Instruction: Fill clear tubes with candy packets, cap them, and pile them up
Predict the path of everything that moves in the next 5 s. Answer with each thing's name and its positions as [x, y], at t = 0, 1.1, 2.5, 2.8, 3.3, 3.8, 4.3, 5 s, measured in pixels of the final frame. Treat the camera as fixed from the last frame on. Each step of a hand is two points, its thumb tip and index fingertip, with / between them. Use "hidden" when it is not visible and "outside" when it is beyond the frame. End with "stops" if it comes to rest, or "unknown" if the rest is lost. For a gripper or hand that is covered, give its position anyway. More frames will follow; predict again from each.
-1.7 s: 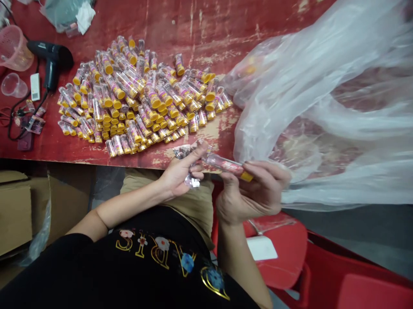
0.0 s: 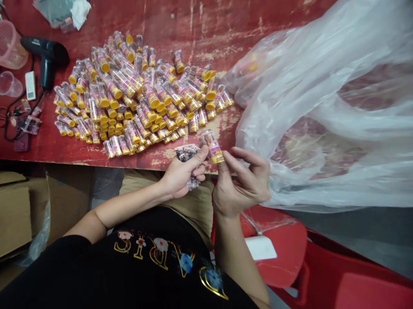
bunch of printed plastic packets: [189, 163] [188, 154] [188, 145] [210, 145] [172, 146] [158, 151] [165, 159] [164, 157]
clear tube with yellow cap: [212, 147] [229, 92] stops
clear tube with yellow cap: hidden hidden [305, 99] [319, 121] [224, 176] [181, 218] [209, 179] [207, 183]
printed plastic sleeve: hidden [208, 141] [221, 158] [211, 157] [197, 156] [179, 160] [188, 167] [190, 167]
left hand: [215, 144]/[205, 155] [205, 131]/[204, 134] [225, 142]/[206, 138] [252, 143]/[235, 134] [190, 143]/[185, 133] [172, 143]/[173, 143] [183, 155]/[180, 149] [181, 150]/[180, 149]
right hand: [222, 157]/[224, 149] [216, 144]/[212, 146] [289, 105]/[294, 101] [326, 119]/[319, 113] [237, 163]/[222, 152] [173, 218]/[175, 185] [195, 172]/[196, 169] [201, 184]/[195, 165]

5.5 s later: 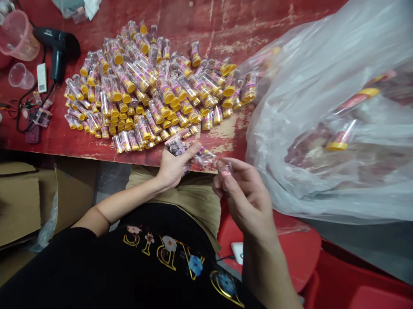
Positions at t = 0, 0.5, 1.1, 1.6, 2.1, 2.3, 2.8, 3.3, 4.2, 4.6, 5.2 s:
bunch of printed plastic packets: [177, 151] [179, 154] [189, 161] [189, 164] [185, 164] [185, 165] [187, 164] [188, 159] [192, 161] [192, 160] [199, 163]
clear tube with yellow cap: [225, 173] [223, 181] [227, 179] [242, 175] [247, 172] [243, 174] [244, 172] [248, 169] [228, 168] [227, 166] [230, 165]
printed plastic sleeve: [204, 156] [205, 161] [214, 152] [213, 157] [210, 158] [210, 158] [208, 158] [207, 144] [205, 147] [207, 144] [216, 153]
left hand: [206, 143]/[191, 130] [205, 143]/[191, 133] [222, 159]/[209, 157] [212, 152]/[207, 154] [206, 152]/[196, 157] [206, 151]/[196, 159] [211, 156]/[200, 161] [210, 143]/[195, 150] [221, 154]/[206, 160] [219, 152]/[207, 158] [227, 156]/[212, 165]
right hand: [224, 174]/[221, 160] [214, 180]/[220, 161] [221, 177]/[223, 161] [217, 164]/[223, 165] [220, 163]/[222, 169] [218, 164]/[219, 170] [216, 160]/[215, 169] [245, 171]/[236, 163] [226, 185]/[232, 162] [226, 185]/[231, 167] [220, 182]/[232, 169]

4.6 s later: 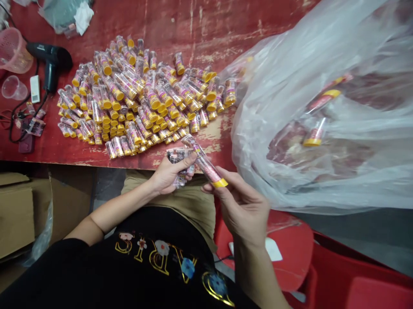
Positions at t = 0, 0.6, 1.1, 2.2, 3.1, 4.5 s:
bunch of printed plastic packets: [181, 162] [187, 166] [191, 171] [180, 161] [186, 151] [169, 153]
clear tube with yellow cap: [208, 167] [211, 166] [212, 164] [228, 81] stops
clear tube with yellow cap: [316, 132] [316, 132] [316, 132] [316, 132] [222, 153] [226, 167]
printed plastic sleeve: [194, 147] [203, 155] [209, 159] hidden hidden hidden
left hand: [203, 154]/[195, 160] [211, 158]/[200, 167] [219, 170]/[207, 177] [198, 141]/[197, 154] [198, 124]/[201, 137] [190, 135]/[179, 146]
right hand: [214, 185]/[217, 167] [209, 182]/[218, 169] [215, 178]/[224, 166] [230, 87]/[226, 89] [199, 146]/[205, 150] [211, 167]/[228, 146]

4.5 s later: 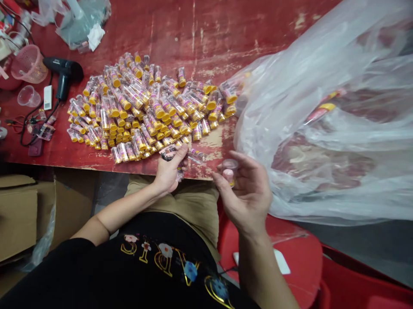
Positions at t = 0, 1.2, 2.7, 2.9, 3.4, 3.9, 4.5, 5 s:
bunch of printed plastic packets: [173, 159] [190, 167] [188, 157] [184, 163] [176, 147] stops
clear tube with yellow cap: [228, 173] [213, 162] hidden hidden [218, 123] [221, 145] [217, 141] [213, 140]
clear tube with yellow cap: [319, 112] [319, 112] [263, 138] [218, 102] [249, 143] [256, 170] [251, 166] [253, 164]
left hand: [193, 142]/[183, 153] [224, 171]/[210, 163] [207, 143]/[198, 149] [199, 147]/[192, 154] [199, 135]/[193, 125] [208, 136]/[202, 126] [203, 132]/[197, 124] [203, 133]/[196, 125]
right hand: [214, 173]/[229, 153] [220, 176]/[222, 168] [237, 128]/[238, 126] [199, 97]/[217, 92] [217, 133]/[232, 119] [218, 158]/[235, 138] [214, 153]/[227, 136] [214, 152]/[220, 138]

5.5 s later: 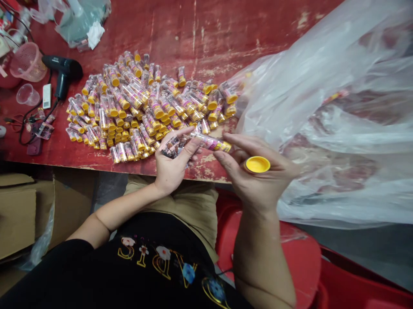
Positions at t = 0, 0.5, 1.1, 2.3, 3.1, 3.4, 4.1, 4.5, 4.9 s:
bunch of printed plastic packets: [174, 149] [177, 151] [185, 169] [180, 166] [183, 164] [182, 165] [180, 167] [185, 172] [185, 170]
clear tube with yellow cap: [212, 142] [215, 147] [226, 152] [222, 152] hidden hidden hidden hidden hidden
clear tube with yellow cap: [256, 165] [258, 168] [260, 169] [260, 169] [218, 162] [229, 162] [253, 168] [244, 167] [214, 169]
left hand: [201, 136]/[193, 129] [209, 141]/[193, 133] [217, 147]/[207, 155] [210, 154]/[193, 152] [198, 144]/[194, 151] [204, 148]/[194, 149] [196, 139]/[189, 153] [202, 149]/[197, 159] [203, 145]/[197, 156]
right hand: [214, 152]/[221, 139] [212, 155]/[227, 138] [218, 157]/[222, 142] [231, 156]/[235, 136] [194, 160]/[200, 160] [201, 157]/[207, 154] [274, 162]/[260, 148] [259, 167]/[260, 149] [224, 183]/[226, 169]

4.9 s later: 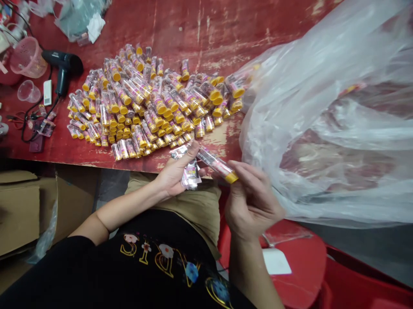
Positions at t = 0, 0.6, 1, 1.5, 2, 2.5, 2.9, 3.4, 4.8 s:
bunch of printed plastic packets: [187, 167] [192, 171] [191, 170] [181, 164] [192, 163] [206, 161] [200, 161] [198, 170] [190, 167]
clear tube with yellow cap: [217, 166] [213, 162] [213, 161] [215, 92] hidden hidden hidden hidden hidden
clear tube with yellow cap: [351, 88] [351, 88] [351, 88] [351, 88] [351, 88] [351, 88] [318, 118] [272, 158] [242, 169]
left hand: [207, 141]/[200, 153] [224, 156]/[213, 153] [222, 153]/[215, 147] [192, 149]/[189, 142] [208, 144]/[199, 143] [230, 136]/[213, 146] [218, 130]/[208, 138] [213, 137]/[210, 148] [203, 144]/[192, 152]
right hand: [228, 181]/[231, 166] [218, 174]/[227, 167] [218, 173]/[224, 171] [214, 105]/[214, 100] [218, 154]/[217, 157] [246, 139]/[238, 145] unknown

